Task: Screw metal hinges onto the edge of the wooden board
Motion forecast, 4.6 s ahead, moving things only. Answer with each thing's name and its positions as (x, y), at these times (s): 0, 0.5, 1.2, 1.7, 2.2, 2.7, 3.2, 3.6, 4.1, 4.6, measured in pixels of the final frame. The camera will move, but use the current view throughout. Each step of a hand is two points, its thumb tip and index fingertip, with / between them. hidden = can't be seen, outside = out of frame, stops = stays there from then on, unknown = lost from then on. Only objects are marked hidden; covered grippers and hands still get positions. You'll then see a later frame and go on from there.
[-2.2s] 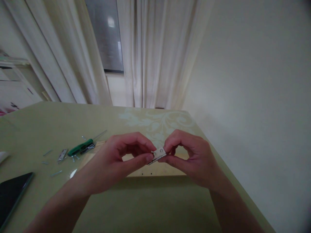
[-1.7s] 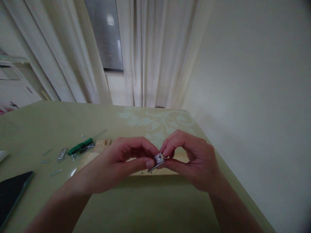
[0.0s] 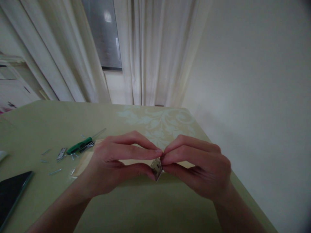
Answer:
small metal hinge: (157, 169) (157, 165) (154, 155) (156, 151) (155, 151) (156, 147) (156, 146) (156, 147) (154, 152) (155, 146)
left hand: (155, 173)/(167, 153) (155, 169)/(167, 154) (155, 157)/(160, 157) (154, 153)/(155, 150) (153, 151)/(155, 150) (156, 157)/(153, 153) (154, 155)/(157, 145) (149, 149)/(156, 145) (154, 155)/(154, 150) (152, 149)/(156, 140)
right hand: (161, 166)/(162, 170) (159, 165)/(160, 167) (155, 156)/(156, 157) (158, 154)/(154, 155) (159, 151)/(161, 155) (158, 149)/(161, 154) (162, 147)/(161, 152) (162, 147)/(161, 151) (157, 151)/(155, 153) (159, 147)/(160, 150)

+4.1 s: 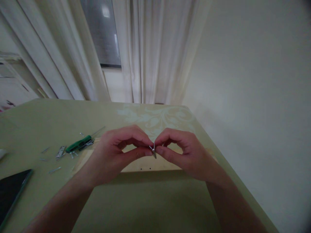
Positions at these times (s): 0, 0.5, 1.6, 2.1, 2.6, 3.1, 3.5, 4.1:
small metal hinge: (154, 150) (154, 144) (154, 150) (157, 151) (161, 153) (149, 176) (150, 177) (146, 171)
left hand: (153, 153)/(153, 148) (151, 147)/(155, 138) (155, 159)/(158, 148) (155, 154)/(153, 151) (150, 161)/(162, 151) (142, 175)/(148, 176) (143, 179)/(151, 173) (136, 178)/(145, 175)
right hand: (156, 149)/(154, 151) (158, 145)/(160, 147) (156, 150)/(158, 150) (158, 149)/(153, 150) (163, 152)/(161, 155) (152, 174)/(150, 175) (153, 176)/(150, 177) (151, 172)/(149, 169)

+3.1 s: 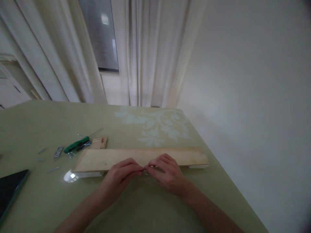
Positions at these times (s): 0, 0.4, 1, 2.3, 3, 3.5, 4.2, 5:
small metal hinge: (146, 172) (147, 173) (143, 168) stops
green-handled screwdriver: (81, 142) (81, 142) (81, 142) (81, 142) (81, 142) (96, 135) (131, 117) (167, 113)
left hand: (139, 171)/(145, 172) (141, 175)/(147, 169) (134, 174)/(142, 172) (138, 169)/(141, 166) (137, 170)/(140, 166) unknown
right hand: (148, 169)/(147, 171) (149, 172)/(147, 173) (148, 169)/(146, 166) (149, 169)/(147, 166) (147, 170)/(147, 164) (150, 171)/(150, 164) (132, 130)/(133, 117) (174, 113)/(173, 112)

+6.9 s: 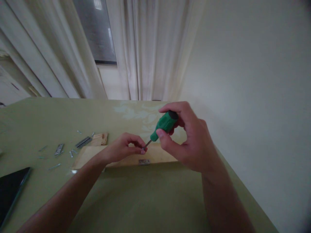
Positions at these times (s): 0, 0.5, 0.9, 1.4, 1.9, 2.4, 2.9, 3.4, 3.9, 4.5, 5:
green-handled screwdriver: (162, 128) (148, 132) (148, 132) (146, 134) (140, 136) (136, 140) (134, 136) (129, 142) (133, 143) (131, 143) (139, 140)
small silver screw: (143, 150) (140, 158) (140, 159) (140, 161) (139, 162) (139, 161) (136, 158) (133, 160) (133, 162) (130, 167) (132, 166)
left hand: (146, 152)/(145, 152) (142, 162)/(141, 160) (141, 162)/(140, 161) (140, 161)/(140, 163) (138, 168)/(142, 166) (139, 163)/(140, 162) (139, 165)/(140, 164) stops
right hand: (160, 133)/(162, 114) (146, 139)/(142, 123) (145, 139)/(142, 124) (144, 142)/(137, 123) (130, 142)/(124, 124) (134, 140)/(121, 125) (138, 138)/(123, 125) (137, 139)/(125, 126) (125, 136)/(141, 131) (141, 146)/(144, 137) (128, 136)/(137, 127)

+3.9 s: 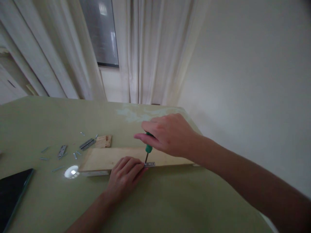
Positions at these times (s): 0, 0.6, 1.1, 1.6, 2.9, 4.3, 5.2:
green-handled screwdriver: (149, 146) (153, 144) (156, 142) (148, 139) (148, 137) (152, 142) (150, 144)
small silver screw: (145, 164) (141, 168) (144, 168) hidden hidden (154, 161) (150, 164)
right hand: (138, 140)/(150, 135) (151, 149)/(153, 140) (140, 139)/(148, 131) (141, 141)/(134, 124) (142, 138)/(137, 122) (146, 145)/(139, 129) (149, 145)/(140, 129)

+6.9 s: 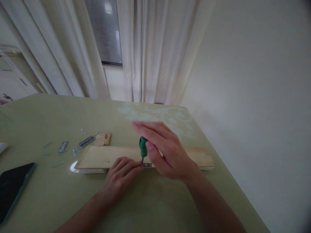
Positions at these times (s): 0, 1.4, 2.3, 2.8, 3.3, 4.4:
right hand: (141, 145)/(129, 127) (141, 143)/(137, 129) (139, 148)/(135, 128) (141, 150)/(129, 130) (144, 147)/(128, 129) (136, 149)/(135, 138)

